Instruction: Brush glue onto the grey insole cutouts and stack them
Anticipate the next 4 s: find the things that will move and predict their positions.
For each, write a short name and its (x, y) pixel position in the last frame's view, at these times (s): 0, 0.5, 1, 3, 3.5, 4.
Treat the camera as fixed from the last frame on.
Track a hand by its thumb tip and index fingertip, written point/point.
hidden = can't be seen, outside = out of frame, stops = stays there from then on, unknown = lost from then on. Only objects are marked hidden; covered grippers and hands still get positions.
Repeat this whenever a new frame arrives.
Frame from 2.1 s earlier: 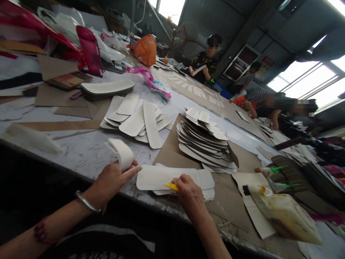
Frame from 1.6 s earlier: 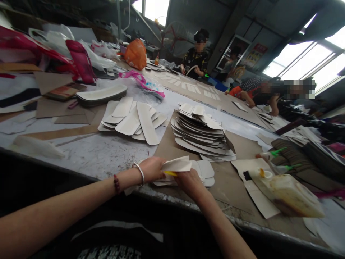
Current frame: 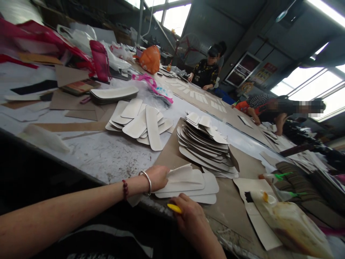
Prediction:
yellow-handled glue brush: (176, 209) (174, 199) (204, 200) (211, 178) (222, 194) hidden
bunch of long grey strips: (164, 178) (166, 178) (162, 178) (133, 180) (118, 187) (120, 191)
grey insole cutout: (183, 182) (184, 182) (182, 182) (173, 179) (170, 185) (171, 189)
left hand: (166, 180)/(168, 179) (166, 180)/(168, 181) (164, 180)/(168, 182) (152, 179)/(145, 182) (139, 176)/(130, 183) (141, 183)/(134, 189)
right hand: (181, 209)/(170, 202) (178, 205)/(171, 189) (209, 188)/(198, 193) (205, 175)/(203, 180) (207, 184)/(209, 191) unknown

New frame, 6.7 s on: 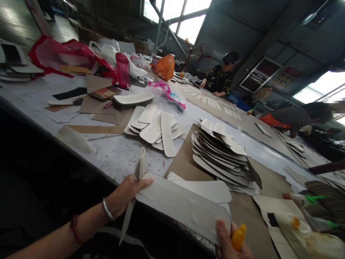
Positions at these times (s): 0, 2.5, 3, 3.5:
yellow-handled glue brush: hidden (270, 219) (236, 198) outside
bunch of long grey strips: (135, 189) (136, 170) (150, 173) (162, 176)
grey insole cutout: (183, 207) (152, 113) stops
grey insole cutout: (205, 190) (205, 190) (197, 194) (191, 203)
left hand: (156, 180)/(154, 184) (157, 161)/(149, 167) unknown

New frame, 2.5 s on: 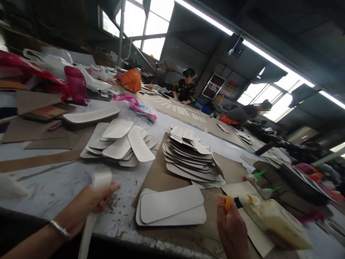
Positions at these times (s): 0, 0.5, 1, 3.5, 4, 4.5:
yellow-handled glue brush: (228, 204) (206, 195) (255, 228) (256, 194) (268, 197) hidden
bunch of long grey strips: (96, 200) (116, 198) (132, 196) hidden hidden (118, 223)
grey insole cutout: (171, 204) (171, 203) (166, 215) (171, 197) stops
right hand: (218, 198)/(217, 202) (209, 194)/(202, 197) (245, 218)/(237, 219) (255, 194)/(252, 193) (268, 196)/(264, 196) unknown

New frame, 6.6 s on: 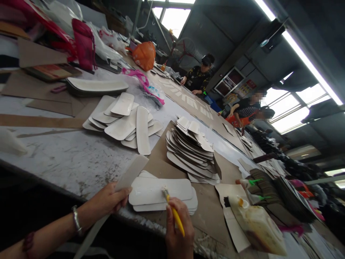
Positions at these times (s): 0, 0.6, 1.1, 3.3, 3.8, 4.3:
yellow-handled glue brush: (174, 211) (170, 219) (211, 227) (160, 207) hidden hidden
bunch of long grey strips: (118, 193) (123, 195) (124, 195) (112, 208) (109, 224) (108, 200)
grey insole cutout: (161, 191) (168, 199) (163, 201) (176, 208) (176, 208) (157, 197)
single long grey strip: hidden hidden hidden (146, 185) (175, 227) hidden
left hand: (136, 188)/(124, 201) (140, 194)/(132, 203) (139, 194)/(127, 205) (136, 203)/(130, 218) (123, 228)/(116, 239) (132, 190)/(127, 191)
right hand: (172, 209)/(170, 203) (172, 217)/(169, 213) (206, 220)/(205, 215) (143, 203)/(146, 204) unknown

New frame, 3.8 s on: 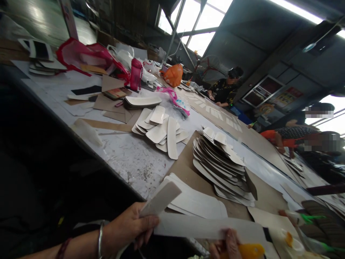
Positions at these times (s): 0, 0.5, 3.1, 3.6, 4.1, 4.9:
yellow-handled glue brush: hidden hidden (218, 207) (242, 221) (247, 239) (235, 248)
bunch of long grey strips: (151, 209) (148, 190) (159, 180) (156, 179) (148, 190) (150, 188)
grey insole cutout: (197, 203) (188, 197) (184, 201) (186, 200) (192, 212) (186, 208)
single long grey strip: (208, 229) hidden (181, 200) (183, 199) (191, 211) (184, 207)
left hand: (163, 213)/(154, 225) (166, 186)/(160, 187) (172, 187)/(156, 192) (169, 182)/(158, 190) (166, 187)/(157, 191) (165, 188)/(158, 189)

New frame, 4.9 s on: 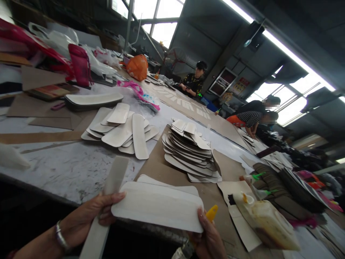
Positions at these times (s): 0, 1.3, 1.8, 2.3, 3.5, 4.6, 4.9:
yellow-handled glue brush: (202, 227) (182, 192) (203, 191) (208, 197) (198, 210) (206, 207) (189, 214)
bunch of long grey strips: (107, 203) hidden (90, 167) (96, 160) (122, 198) (125, 198) (127, 195)
grey insole cutout: (157, 206) (156, 187) (148, 163) (131, 129) stops
single long grey strip: (157, 206) hidden (148, 163) (131, 129) stops
right hand: (199, 211)/(197, 215) (179, 186)/(175, 183) (208, 193)/(205, 190) (207, 197)/(206, 193) (218, 197)/(197, 199) (199, 199)/(197, 202) (189, 206)/(184, 208)

